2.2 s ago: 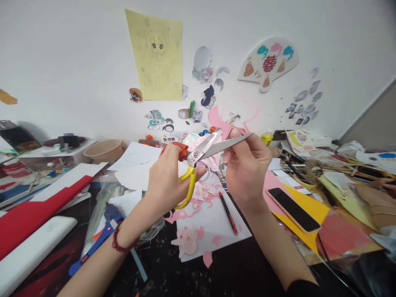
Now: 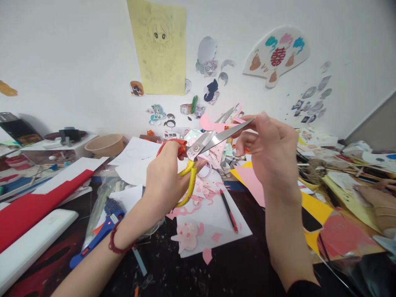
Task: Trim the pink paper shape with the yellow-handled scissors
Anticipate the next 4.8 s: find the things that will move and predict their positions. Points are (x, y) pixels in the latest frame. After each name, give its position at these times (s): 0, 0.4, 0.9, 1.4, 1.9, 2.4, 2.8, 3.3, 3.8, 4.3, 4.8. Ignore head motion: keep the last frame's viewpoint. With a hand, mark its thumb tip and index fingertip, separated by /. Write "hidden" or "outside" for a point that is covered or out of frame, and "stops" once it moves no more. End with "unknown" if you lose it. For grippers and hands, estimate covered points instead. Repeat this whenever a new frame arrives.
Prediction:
yellow and red handled scissors: (195, 151) (195, 151) (196, 151) (194, 150) (187, 142) (160, 139) (158, 139) (161, 138) (144, 136) (145, 140) (145, 141)
pink paper outline cutout: (223, 120) (223, 120) (221, 123) (236, 121) (240, 119) (206, 135) (207, 135) (197, 142) (183, 129) (181, 129) (180, 130)
left hand: (198, 160)/(184, 155) (198, 160)/(183, 156) (198, 161)/(185, 157) (197, 160)/(185, 159) (199, 154)/(184, 164) (190, 152)/(174, 153) (190, 153)/(175, 154) (193, 156)/(179, 159) (181, 148)/(169, 153) stops
right hand: (260, 112)/(237, 124) (248, 120)/(235, 129) (228, 137)/(227, 133) (219, 143)/(216, 143) (225, 130)/(221, 135) (195, 149)/(198, 153) (194, 154)/(198, 152) (193, 158)/(196, 159) (186, 162)/(188, 156) (183, 160)/(186, 157) (184, 157)/(186, 156)

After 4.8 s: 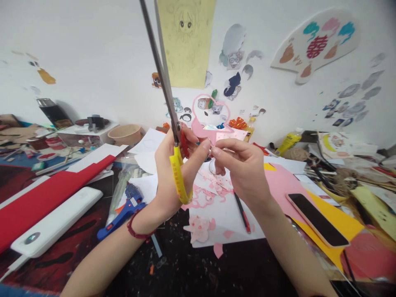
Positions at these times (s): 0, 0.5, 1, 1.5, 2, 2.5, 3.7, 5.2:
yellow and red handled scissors: (176, 130) (194, 124) (213, 143) (216, 144) (218, 147) (220, 151) (221, 151) (223, 152)
pink paper outline cutout: (211, 121) (248, 99) (296, 78) (253, 109) (243, 116) (240, 124) (226, 136) (230, 133)
left hand: (210, 141)/(196, 144) (213, 140)/(194, 134) (219, 154)/(202, 139) (223, 156)/(205, 141) (223, 159)/(206, 144) (228, 166)/(212, 149) (228, 163)/(210, 151) (225, 165)/(208, 157)
right hand: (212, 150)/(213, 149) (241, 132)/(243, 131) (278, 119)/(280, 118) (250, 140)/(256, 131) (245, 143)/(248, 141) (251, 154)/(252, 148) (249, 146)/(253, 142) (251, 146)/(255, 145)

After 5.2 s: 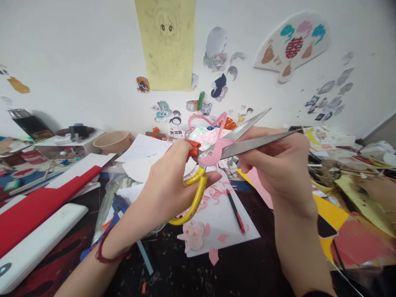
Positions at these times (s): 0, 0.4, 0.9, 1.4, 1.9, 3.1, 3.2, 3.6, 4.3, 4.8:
yellow and red handled scissors: (207, 158) (204, 156) (203, 154) (202, 154) (203, 156) (211, 165) (214, 170) (213, 174) (208, 166) (209, 165)
pink paper outline cutout: (210, 139) (209, 134) (206, 129) (206, 128) (207, 132) (224, 140) (227, 146) (228, 151) (233, 141) (235, 137)
left hand: (210, 171)/(192, 164) (211, 168)/(198, 156) (214, 166)/(197, 155) (213, 167)/(199, 152) (203, 171)/(194, 157) (208, 179)/(194, 169) (214, 185)/(197, 172) (221, 190)/(197, 177) (211, 180)/(192, 170) (212, 179)/(194, 169)
right hand: (233, 151)/(235, 150) (230, 148)/(232, 154) (229, 145)/(230, 146) (229, 145)/(232, 145) (229, 146)/(232, 149) (291, 103)/(249, 132) (288, 108)/(253, 141) (248, 150)/(248, 152) (255, 146)/(259, 148) (256, 135)/(260, 138)

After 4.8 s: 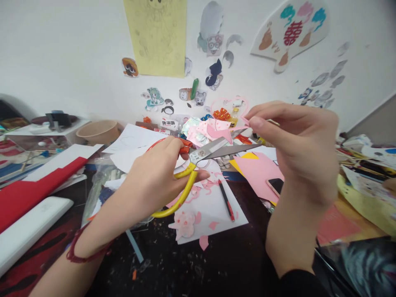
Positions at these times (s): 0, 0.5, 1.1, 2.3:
yellow and red handled scissors: (199, 154) (198, 153) (189, 137) (179, 131)
pink paper outline cutout: (226, 123) (231, 115) (212, 102) (198, 138)
left hand: (202, 169)/(184, 159) (203, 166)/(182, 156) (198, 152)/(174, 157) (199, 152)/(185, 147)
right hand: (248, 121)/(253, 124) (256, 114)/(258, 114) (235, 120)/(233, 126) (200, 144)/(201, 137)

